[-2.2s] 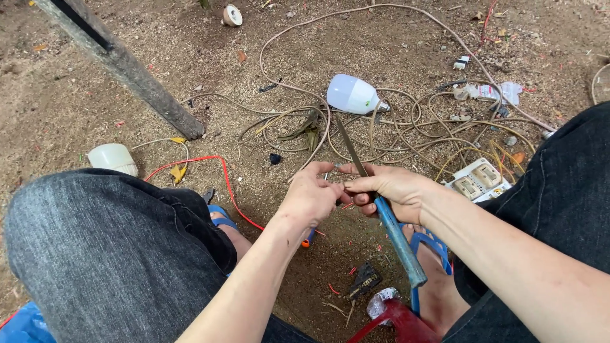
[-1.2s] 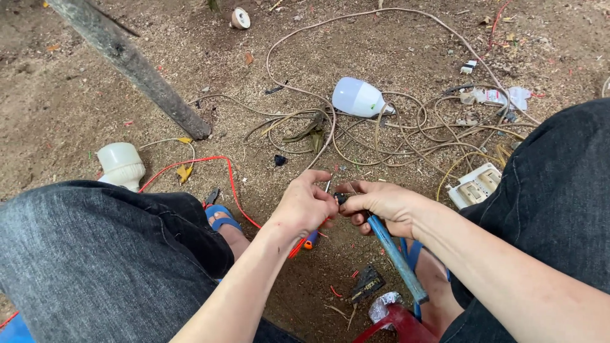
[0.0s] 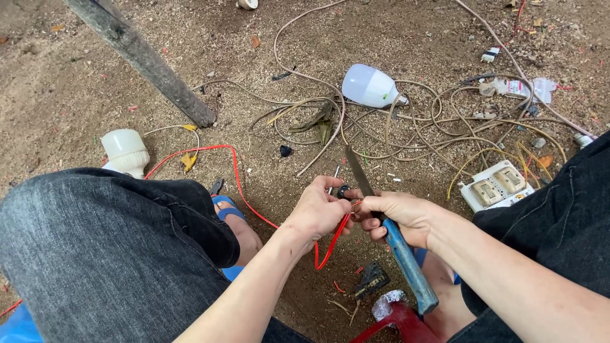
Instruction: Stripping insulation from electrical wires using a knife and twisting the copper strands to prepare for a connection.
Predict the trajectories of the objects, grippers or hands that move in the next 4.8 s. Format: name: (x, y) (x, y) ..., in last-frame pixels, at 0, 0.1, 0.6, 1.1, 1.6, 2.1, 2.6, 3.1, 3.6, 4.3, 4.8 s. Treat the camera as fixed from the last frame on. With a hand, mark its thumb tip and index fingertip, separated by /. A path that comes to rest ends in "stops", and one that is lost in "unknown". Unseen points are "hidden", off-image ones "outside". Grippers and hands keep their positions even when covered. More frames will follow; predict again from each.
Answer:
blue-handled knife: (389, 226) (388, 226) (391, 229) (397, 225) (396, 226) (391, 227) (391, 227) (396, 226) (401, 229) (404, 232) (398, 235)
left hand: (345, 208)/(339, 188) (343, 209)/(338, 188) (349, 210)/(338, 189) (351, 205)/(340, 186) (353, 205)/(340, 188) (348, 204)/(339, 188) (349, 204)/(339, 186) (338, 192)/(337, 187) (361, 209)/(364, 227) (329, 192)/(340, 205) (326, 189)/(333, 194)
right hand: (354, 216)/(352, 199) (351, 211)/(346, 196) (353, 216)/(348, 194) (361, 208)/(358, 189) (356, 209)/(355, 189) (351, 213)/(352, 192) (353, 215)/(348, 192) (358, 210)/(355, 190) (363, 214)/(358, 193) (366, 189)/(352, 197) (375, 169)/(339, 193)

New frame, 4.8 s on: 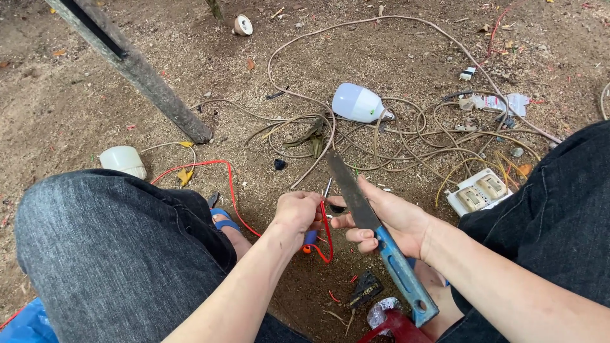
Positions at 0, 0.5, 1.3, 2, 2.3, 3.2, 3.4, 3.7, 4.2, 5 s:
blue-handled knife: (382, 236) (378, 240) (370, 245) (374, 248) (377, 246) (388, 246) (386, 245) (391, 245) (382, 230) (389, 204)
left hand: (315, 196)/(322, 201) (319, 199)/(321, 202) (319, 200)/(322, 203) (318, 206)/(302, 197) (321, 211)/(304, 197) (321, 208)/(296, 189) (321, 208)/(296, 185) (332, 209)/(315, 204) (318, 201)/(325, 203) (321, 177)/(334, 174)
right hand: (358, 174)/(327, 199) (346, 185)/(324, 221) (333, 206)/(327, 210) (333, 212)/(323, 209) (335, 209)/(328, 215) (347, 208)/(354, 223) (347, 209)/(356, 224) (350, 204)/(361, 222) (347, 188)/(351, 205) (359, 158)/(355, 179)

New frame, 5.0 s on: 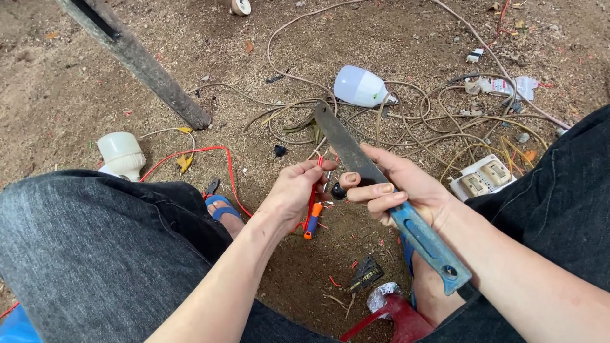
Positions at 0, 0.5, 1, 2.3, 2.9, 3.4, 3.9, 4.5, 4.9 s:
blue-handled knife: (393, 200) (381, 208) (384, 207) (373, 213) (368, 213) (368, 216) (368, 217) (364, 221) (365, 221)
left hand: (322, 170)/(335, 166) (327, 172)/(337, 175) (328, 173)/(334, 174) (324, 171)/(333, 171) (325, 175)/(328, 172) (322, 177)/(325, 173) (324, 179)/(327, 176) (319, 179)/(323, 177) (321, 183)/(328, 182)
right hand: (361, 151)/(357, 174) (348, 159)/(349, 182) (355, 158)/(363, 183) (338, 158)/(337, 188) (334, 159)/(337, 192) (331, 162)/(335, 194) (330, 164)/(334, 195) (330, 167)/(333, 196) (334, 171)/(339, 196)

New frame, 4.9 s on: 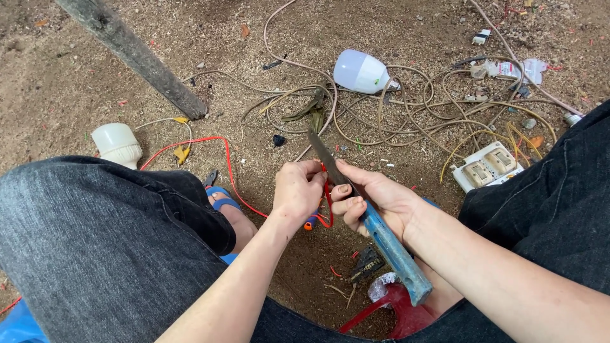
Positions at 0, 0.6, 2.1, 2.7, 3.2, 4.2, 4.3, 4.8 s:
blue-handled knife: (368, 212) (369, 211) (368, 219) (365, 220) (373, 220) (371, 223) (371, 223) (395, 184)
left hand: (323, 173)/(329, 171) (329, 176)/(334, 175) (324, 178)/(331, 177) (326, 177)/(333, 179) (327, 180)/(334, 184) (323, 183)/(332, 187) (324, 182)/(333, 186) (328, 172)/(340, 177)
right hand: (335, 160)/(341, 186) (337, 162)/(340, 190) (332, 161)/(338, 190) (330, 163)/(339, 194) (339, 171)/(347, 198) (340, 172)/(346, 199) (339, 175)/(345, 201) (373, 120)/(360, 141)

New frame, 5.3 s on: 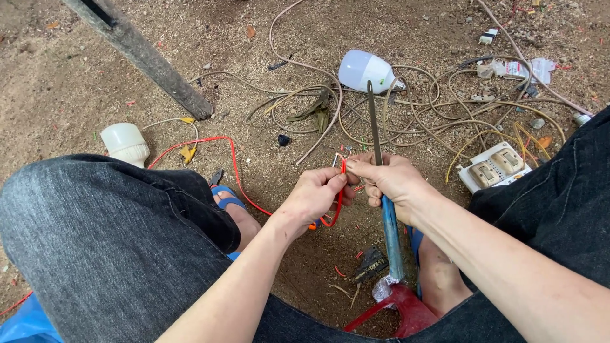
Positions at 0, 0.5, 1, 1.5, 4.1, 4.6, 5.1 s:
red electrical wire: (240, 189) (240, 188) (238, 187) (238, 187) (247, 185) (258, 176) (254, 175)
left hand: (345, 177)/(356, 183) (345, 162)/(335, 155) (332, 167)/(322, 156) (341, 159)/(331, 159) (316, 170)/(321, 177) (326, 182)/(325, 187) (330, 182)/(322, 191)

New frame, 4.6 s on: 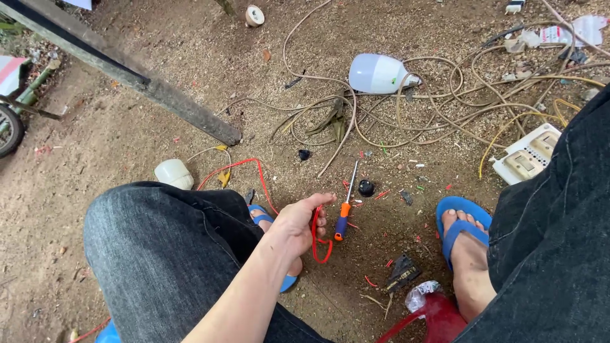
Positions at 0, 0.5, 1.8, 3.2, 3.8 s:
red electrical wire: (269, 199) (265, 198) (248, 213) stops
left hand: (333, 197)/(334, 202) (337, 197)/(332, 205) (333, 198)/(332, 204) (338, 212)/(331, 221) (341, 213)/(332, 220)
right hand: (564, 21)/(541, 15) (393, 9)/outside (333, 200)/(330, 201) (341, 214)/(333, 208) (347, 218)/(346, 217)

